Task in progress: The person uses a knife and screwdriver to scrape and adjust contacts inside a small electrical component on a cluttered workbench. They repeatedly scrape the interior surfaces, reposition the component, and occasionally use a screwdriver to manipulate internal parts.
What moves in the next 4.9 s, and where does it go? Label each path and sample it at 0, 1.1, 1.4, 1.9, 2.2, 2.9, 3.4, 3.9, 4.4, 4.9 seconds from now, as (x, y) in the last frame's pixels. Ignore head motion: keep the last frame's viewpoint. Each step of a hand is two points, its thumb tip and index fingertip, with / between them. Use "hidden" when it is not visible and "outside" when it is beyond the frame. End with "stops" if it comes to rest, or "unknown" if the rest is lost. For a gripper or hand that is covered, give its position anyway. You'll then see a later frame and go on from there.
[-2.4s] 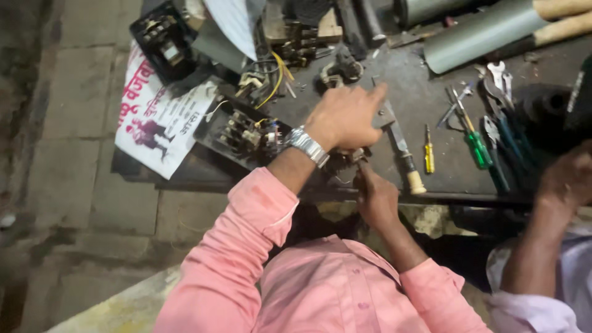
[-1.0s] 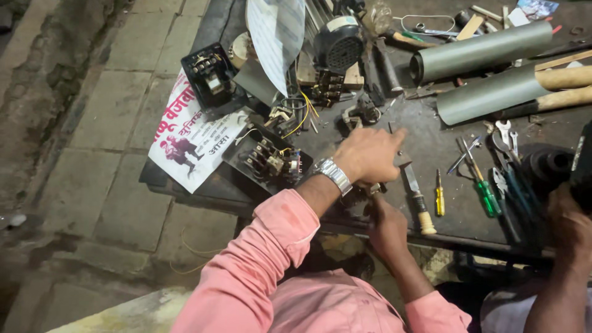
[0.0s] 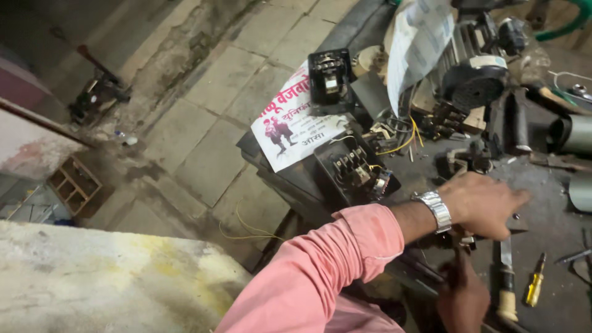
small electrical contactor on metal bracket: (461, 239) (459, 236) (463, 231) (454, 231) (456, 233) (458, 217) (465, 220) (462, 228) (457, 234) (458, 236)
small dark scraping strip: (460, 248) hidden hidden (453, 243) (453, 245) (482, 285) (451, 235) (450, 239) (446, 241) (446, 247)
left hand: (496, 228)/(517, 199) (496, 226)/(518, 196) (510, 228)/(518, 198) (494, 214)/(514, 187) (492, 216)/(512, 187) (499, 197)/(516, 173) (497, 208)/(523, 180) (502, 222)/(524, 194) (496, 223)/(511, 195) (499, 224)/(516, 198)
right hand: (449, 269)/(451, 249) (446, 272)/(449, 241) (441, 271)/(449, 249) (446, 263)/(453, 242) (444, 264)/(453, 239) (470, 305)/(475, 277) (438, 257)/(447, 238) (435, 258)/(440, 242) (436, 264)/(441, 238) (433, 264)/(444, 238)

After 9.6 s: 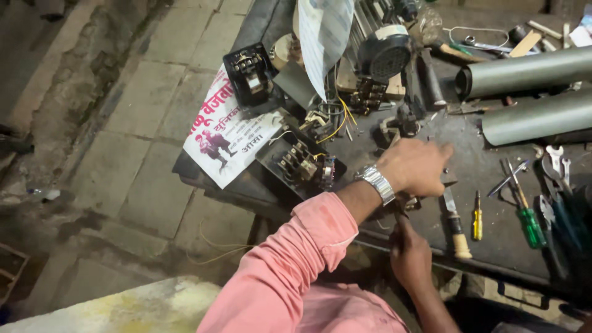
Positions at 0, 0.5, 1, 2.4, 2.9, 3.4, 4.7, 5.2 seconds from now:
small dark scraping strip: (401, 214) (400, 207) (400, 206) (390, 206) (385, 204) (383, 210) (391, 203) hidden
left hand: (437, 182)/(444, 150) (435, 179)/(443, 148) (441, 183)/(447, 145) (429, 171)/(439, 146) (428, 176)/(445, 138) (430, 177)/(443, 143) (430, 173)/(441, 135) (440, 185)/(434, 156)
right hand: (394, 225)/(396, 205) (395, 226)/(396, 206) (396, 230)/(392, 211) (380, 225)/(386, 207) (382, 227)/(383, 217) (379, 226)/(382, 215) (386, 224)/(387, 211) (381, 225)/(382, 210)

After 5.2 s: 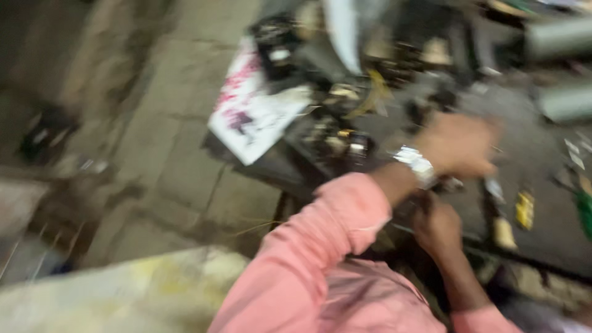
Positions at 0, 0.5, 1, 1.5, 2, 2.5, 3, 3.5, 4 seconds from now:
small electrical contactor on metal bracket: (448, 184) (450, 183) (451, 183) (448, 182) (439, 170) stops
left hand: (493, 165)/(486, 132) (486, 163)/(494, 133) (485, 163)/(482, 152) (489, 163)/(491, 131) (461, 153)/(467, 116) (457, 154)/(461, 118) stops
right hand: (417, 208)/(419, 191) (419, 197)/(424, 202) (417, 195)/(423, 198) (418, 200)/(423, 192) (401, 200)/(405, 193) (413, 208)/(415, 188) (412, 191)/(404, 191) (413, 201)/(410, 187) (404, 198)/(407, 193)

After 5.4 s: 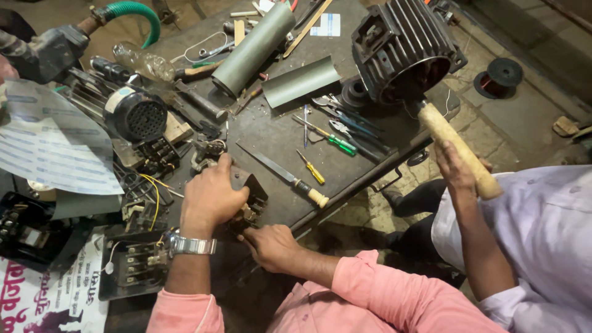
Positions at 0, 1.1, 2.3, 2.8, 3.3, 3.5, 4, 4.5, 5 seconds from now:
left hand: (245, 188)/(226, 160) (244, 187)/(225, 155) (244, 184)/(227, 158) (248, 185)/(234, 162) (246, 184)/(234, 159) (252, 184)/(239, 159) (256, 181)/(244, 159) (252, 181)/(237, 159) (249, 181)/(238, 163)
right hand: (242, 240)/(249, 241) (243, 241)/(248, 238) (242, 235)/(250, 235) (251, 235)/(253, 226) (252, 232)/(257, 224) (258, 232)/(262, 223) (261, 233)/(266, 224) (257, 232)/(260, 224) (253, 230)/(261, 227)

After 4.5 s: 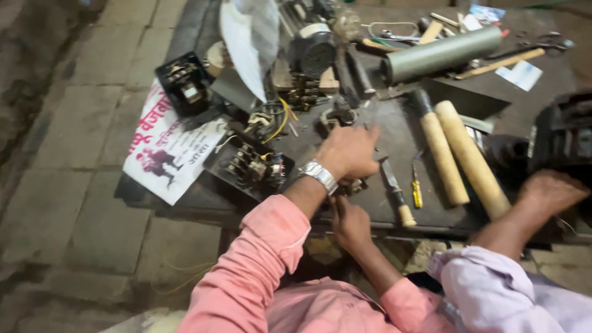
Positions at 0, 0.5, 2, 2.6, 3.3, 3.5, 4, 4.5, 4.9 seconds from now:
right hand: (334, 204)/(338, 200) (332, 201)/(338, 203) (353, 211)/(353, 194) (347, 198)/(348, 200) (345, 198)/(349, 197) (347, 198)/(349, 198) (346, 200)/(347, 202) (346, 199)/(346, 197) (349, 200)/(349, 191)

